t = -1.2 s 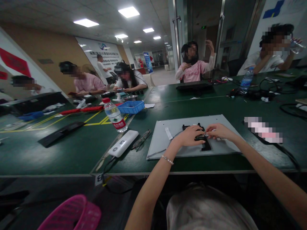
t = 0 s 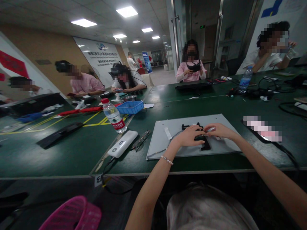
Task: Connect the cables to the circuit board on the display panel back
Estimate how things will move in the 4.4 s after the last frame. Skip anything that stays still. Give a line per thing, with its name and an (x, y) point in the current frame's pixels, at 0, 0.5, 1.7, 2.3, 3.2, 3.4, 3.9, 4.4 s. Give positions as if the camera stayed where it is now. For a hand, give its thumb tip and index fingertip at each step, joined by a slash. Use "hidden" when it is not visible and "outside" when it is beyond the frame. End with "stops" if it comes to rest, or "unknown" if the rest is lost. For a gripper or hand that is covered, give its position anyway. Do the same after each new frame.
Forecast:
white tape strip: (168, 133) hidden (169, 134) (173, 140) (175, 144) stops
thin gray wire cable: (158, 152) (158, 152) (170, 144) (176, 136) (177, 139) stops
left hand: (204, 143)/(207, 135) (178, 124)/(180, 119) (165, 125)/(167, 126) (169, 136)/(169, 132) (174, 145)/(174, 138) stops
right hand: (207, 135)/(204, 132) (208, 129)/(205, 128) (206, 130)/(203, 130) (178, 155)/(174, 146) (181, 157)/(176, 150) stops

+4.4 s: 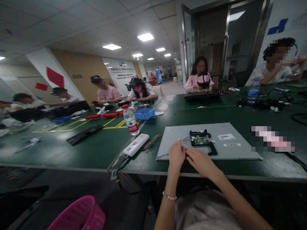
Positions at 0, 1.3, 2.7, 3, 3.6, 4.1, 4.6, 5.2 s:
white tape strip: (183, 144) (185, 142) hidden (180, 136) (180, 136) (182, 137) (178, 137) (175, 136)
thin gray wire cable: (185, 141) (185, 137) (168, 150) (168, 150) (168, 150) (180, 145) (164, 155) (164, 155)
white flat ribbon cable: (213, 141) (214, 137) (221, 135) (221, 136) (221, 135) (220, 136) (221, 136) hidden
left hand: (183, 148)/(182, 141) (182, 138)/(178, 131) (196, 129)/(199, 127) (201, 129)/(202, 129) (191, 130)/(191, 127) (181, 140)/(183, 134) (196, 132)/(194, 124) (198, 134)/(197, 130)
right hand: (189, 158)/(184, 152) (216, 137)/(212, 134) (221, 132)/(219, 132) (221, 133)/(219, 132) (221, 134)/(219, 132) (221, 135)/(218, 134) (219, 133)/(217, 132) (199, 129)/(198, 128)

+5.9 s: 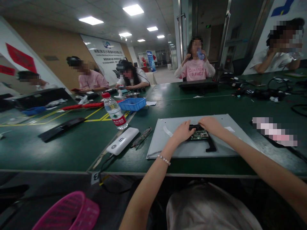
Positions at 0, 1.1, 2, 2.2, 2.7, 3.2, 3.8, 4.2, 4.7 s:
white tape strip: (167, 131) (167, 131) (167, 131) (167, 131) (167, 131) (171, 135) (171, 131) (177, 140) hidden
thin gray wire cable: (154, 154) (154, 154) (154, 154) (154, 154) (154, 154) (154, 154) (173, 143) (172, 144) (180, 135)
left hand: (195, 129)/(191, 121) (195, 129)/(191, 119) (195, 128)/(191, 119) (195, 128)/(191, 118) (195, 128)/(191, 119) (174, 123)/(173, 120) (165, 124)/(168, 124) (172, 132)/(175, 133) (178, 141)/(179, 140)
right hand: (201, 124)/(201, 126) (202, 125)/(199, 124) (200, 124)/(199, 125) (200, 124)/(199, 124) (201, 125)/(198, 124) (201, 123)/(198, 122) (201, 124)/(197, 122) (189, 151)/(182, 143) (185, 154)/(179, 149)

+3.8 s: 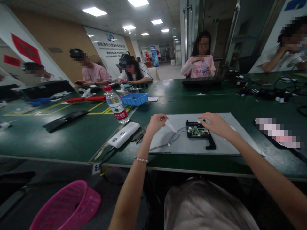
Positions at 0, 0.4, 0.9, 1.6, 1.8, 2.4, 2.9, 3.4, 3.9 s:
white tape strip: (171, 127) (177, 136) hidden hidden hidden (179, 137) (175, 133) (171, 129) (171, 129)
thin gray wire cable: (173, 139) (171, 140) (180, 132) (180, 132) (180, 132) (179, 132) (180, 130) (178, 133) (178, 132)
left hand: (165, 120)/(168, 120) (172, 128)/(175, 129) (177, 137)/(179, 136) (178, 138)/(177, 135) (177, 138)/(176, 132) (178, 139)/(176, 129) (182, 141)/(183, 137) (175, 135)/(178, 136) (174, 136)/(173, 129)
right hand: (202, 121)/(197, 119) (188, 147)/(181, 139) (184, 150)/(178, 145) (185, 155)/(178, 145) (185, 156)/(179, 146) (193, 155)/(185, 149) (220, 130)/(214, 125) (224, 130)/(220, 126) (223, 127)/(220, 126)

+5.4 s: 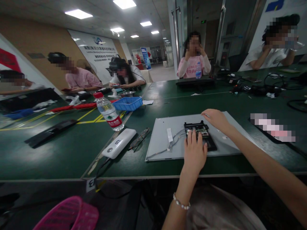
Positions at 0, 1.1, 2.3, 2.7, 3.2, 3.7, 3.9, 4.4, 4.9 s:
white flat ribbon cable: hidden hidden (219, 128) (219, 129) (213, 131) stops
left hand: (206, 145)/(202, 133) (196, 133)/(191, 121) (196, 135)/(190, 122) (196, 135)/(191, 123) (197, 133)/(193, 119) (208, 140)/(212, 134) stops
right hand: (205, 115)/(201, 115) (199, 122)/(197, 123) (221, 128)/(217, 126) (222, 128)/(220, 128) (215, 129)/(213, 129) (212, 131)/(211, 131) (212, 131)/(211, 132) stops

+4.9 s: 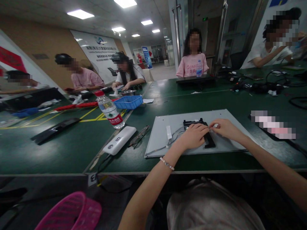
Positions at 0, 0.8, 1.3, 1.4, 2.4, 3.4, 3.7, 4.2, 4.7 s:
thin gray wire cable: (171, 139) (171, 139) (173, 139) (173, 139) (178, 132) (179, 132) (172, 138) stops
white flat ribbon cable: (212, 129) (211, 128) (211, 128) (211, 128) (210, 128) (218, 126) stops
left hand: (204, 137)/(211, 133) (167, 127)/(167, 120) (167, 127)/(170, 127) (167, 126)/(169, 126) (177, 138)/(176, 136) (176, 141)/(177, 142) (167, 125)/(168, 127) (168, 128)/(166, 131) (191, 119)/(190, 115)
right hand: (213, 128)/(210, 129) (214, 127)/(211, 127) (215, 127)/(211, 128) (215, 127)/(211, 128) (213, 128)/(209, 127) (216, 120)/(214, 117) (198, 121)/(196, 120) (208, 113)/(204, 114) (219, 119)/(215, 118)

